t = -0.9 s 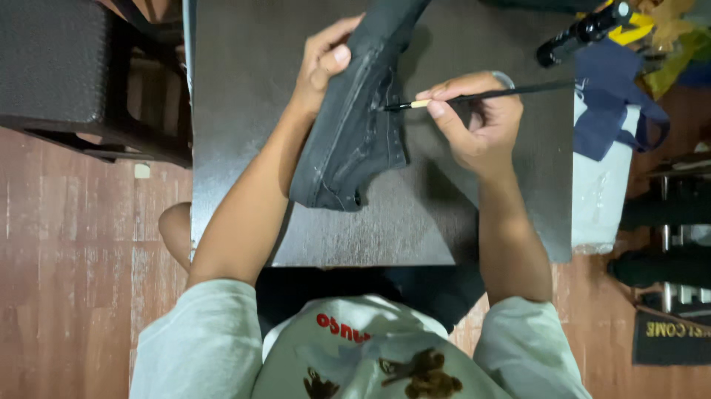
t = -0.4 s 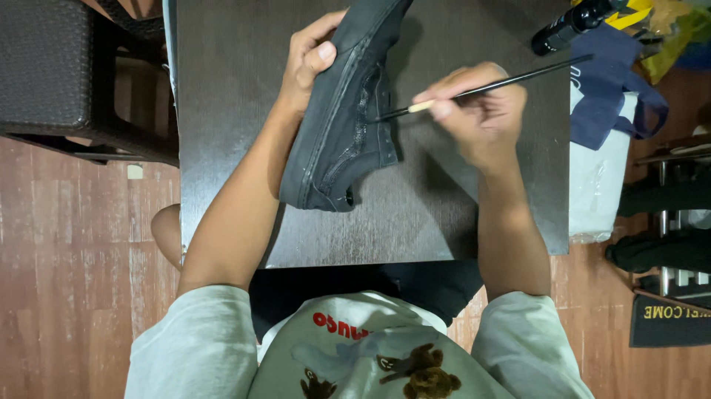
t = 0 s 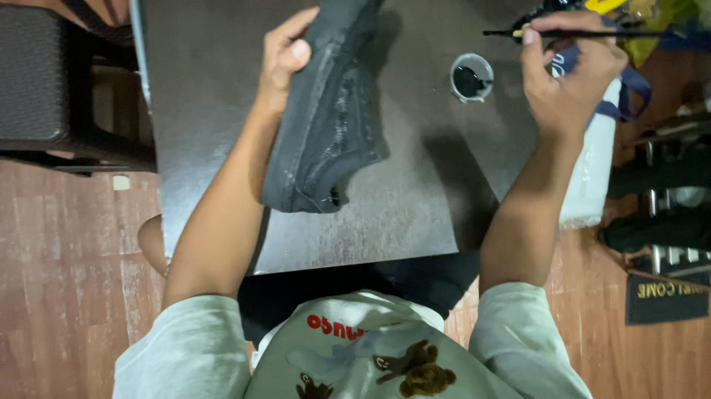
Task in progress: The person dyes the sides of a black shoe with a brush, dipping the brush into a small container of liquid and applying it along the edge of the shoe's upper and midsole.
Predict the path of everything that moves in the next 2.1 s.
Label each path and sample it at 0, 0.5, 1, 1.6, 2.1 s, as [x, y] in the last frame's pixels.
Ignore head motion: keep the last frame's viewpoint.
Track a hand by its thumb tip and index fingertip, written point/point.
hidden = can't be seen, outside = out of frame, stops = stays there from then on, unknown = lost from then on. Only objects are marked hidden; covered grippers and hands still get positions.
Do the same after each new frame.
black canvas sneaker: [325, 109] [322, 107] [322, 107] [342, 132] [341, 133]
thin black-handled paintbrush: [578, 34] [523, 37] [520, 35] [510, 89] [476, 101]
left hand: [303, 44]/[335, 13] [301, 41]/[328, 39] [302, 43]/[334, 21] [338, 77]/[370, 39] [339, 77]/[370, 42]
right hand: [533, 23]/[533, 28] [499, 44]/[498, 44] [492, 43]/[492, 41] [467, 95]/[482, 87] [413, 117]/[428, 115]

